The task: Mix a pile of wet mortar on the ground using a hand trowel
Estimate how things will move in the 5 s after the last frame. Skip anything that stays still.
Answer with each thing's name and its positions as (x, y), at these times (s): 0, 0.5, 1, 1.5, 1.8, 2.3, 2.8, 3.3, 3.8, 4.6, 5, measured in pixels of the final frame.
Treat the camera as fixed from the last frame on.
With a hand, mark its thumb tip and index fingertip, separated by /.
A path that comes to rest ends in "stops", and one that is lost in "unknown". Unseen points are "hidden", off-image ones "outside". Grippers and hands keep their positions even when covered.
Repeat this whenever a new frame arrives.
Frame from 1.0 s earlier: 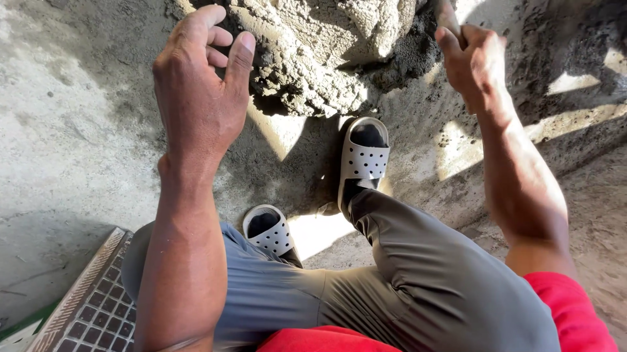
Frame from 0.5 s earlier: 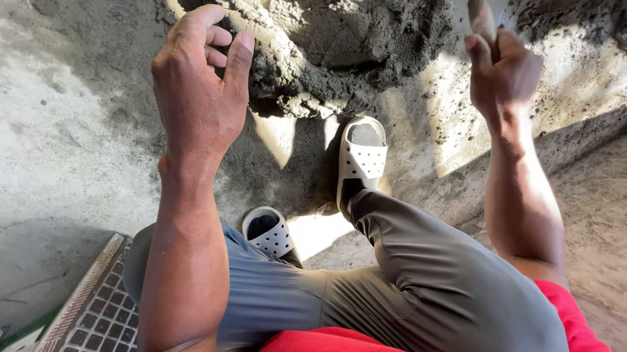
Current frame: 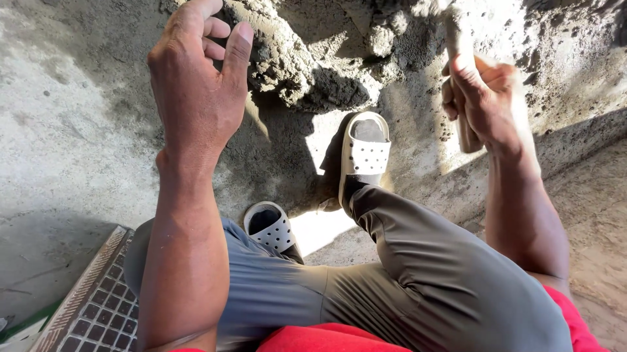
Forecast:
wooden-handled hand trowel: (458, 34) (398, 54) (346, 26) (352, 20) (409, 11) (367, 27) outside outside outside outside (501, 28)
left hand: (248, 28)/(227, 0) (245, 25)/(224, 3) (245, 30)/(221, 7) (223, 28)/outside (202, 13)/outside (190, 4)/outside (193, 3)/outside (195, 8)/outside (196, 6)/outside (226, 22)/outside (228, 22)/outside
right hand: (449, 67)/(446, 82) (416, 78)/(405, 107) (363, 29)/(350, 63) (365, 33)/(349, 63) (425, 23)/(406, 55) (377, 59)/(379, 93) (446, 17)/(424, 54) outside (445, 16)/(424, 38) (490, 34)/(471, 65) (523, 63)/(496, 99)

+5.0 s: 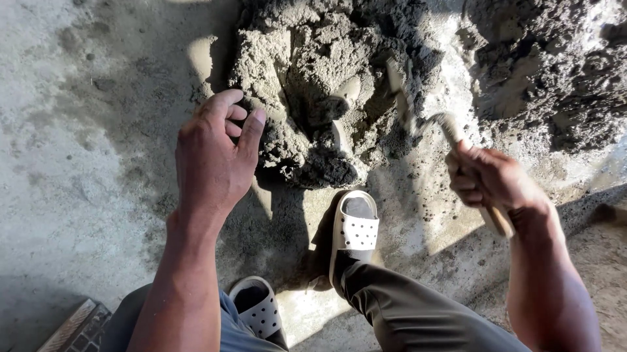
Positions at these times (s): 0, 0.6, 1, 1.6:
wooden-handled hand trowel: (443, 122) (439, 95) (454, 136) (452, 128)
right hand: (463, 145)/(450, 170) (447, 116)/(439, 138) (471, 153)/(461, 176) (468, 148)/(456, 173)

